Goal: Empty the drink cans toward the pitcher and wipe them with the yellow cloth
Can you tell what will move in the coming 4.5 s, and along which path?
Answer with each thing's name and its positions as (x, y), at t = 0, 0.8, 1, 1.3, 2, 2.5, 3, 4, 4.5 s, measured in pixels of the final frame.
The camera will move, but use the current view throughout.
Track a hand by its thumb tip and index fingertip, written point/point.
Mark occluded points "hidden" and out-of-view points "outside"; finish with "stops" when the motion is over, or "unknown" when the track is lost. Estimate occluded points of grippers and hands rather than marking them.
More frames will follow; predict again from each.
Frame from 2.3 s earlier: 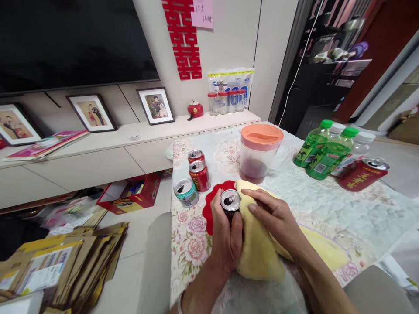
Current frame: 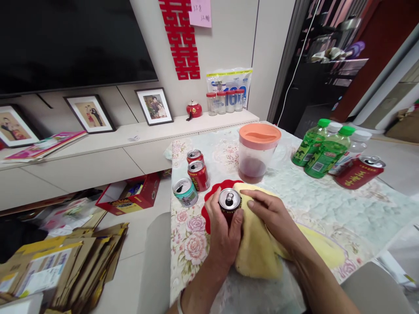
yellow cloth: (261, 242) (269, 236) (267, 240) (260, 240) (268, 236) (260, 236) (263, 242) (262, 240) (269, 235)
right hand: (246, 200)/(237, 193) (245, 213)/(240, 217) (245, 210)/(237, 210) (246, 201)/(238, 191) (244, 212)/(239, 216) (246, 201)/(240, 190) (246, 205)/(237, 201) (244, 202)/(239, 194) (244, 214)/(242, 220)

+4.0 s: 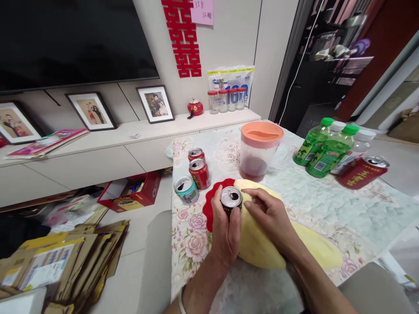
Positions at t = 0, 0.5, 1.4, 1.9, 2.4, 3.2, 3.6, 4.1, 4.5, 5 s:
red drink can: (230, 202) (231, 203) (231, 203) (230, 203) (231, 202) (230, 202) (233, 203) (239, 211) (243, 213) (240, 212)
yellow cloth: (263, 239) (270, 234) (264, 240) (263, 240) (264, 239) (260, 235) (263, 239) (265, 238) (264, 242) (268, 244)
left hand: (233, 205)/(223, 187) (235, 207)/(222, 189) (233, 205)/(221, 186) (237, 205)/(222, 186) (235, 206)/(222, 186) (237, 206)/(222, 186) (240, 208)/(226, 188) (246, 214)/(236, 189) (249, 217)/(242, 192) (245, 215)/(236, 192)
right hand: (246, 200)/(240, 192) (245, 213)/(243, 219) (247, 210)/(237, 203) (245, 204)/(241, 194) (246, 202)/(237, 193) (247, 202)/(242, 192) (247, 202)/(240, 199) (257, 203)/(243, 202) (257, 205)/(250, 210) (262, 210)/(255, 215)

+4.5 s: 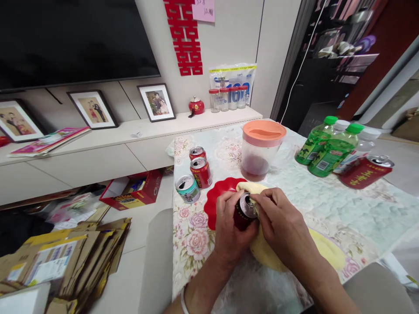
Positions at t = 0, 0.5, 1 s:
red drink can: (245, 212) (241, 210) (229, 200)
yellow cloth: (266, 241) (270, 243) (282, 231)
left hand: (251, 216)/(243, 191) (247, 213)/(237, 191) (243, 205)/(224, 188)
right hand: (259, 204)/(252, 209) (264, 209)/(257, 214) (247, 200)/(239, 184)

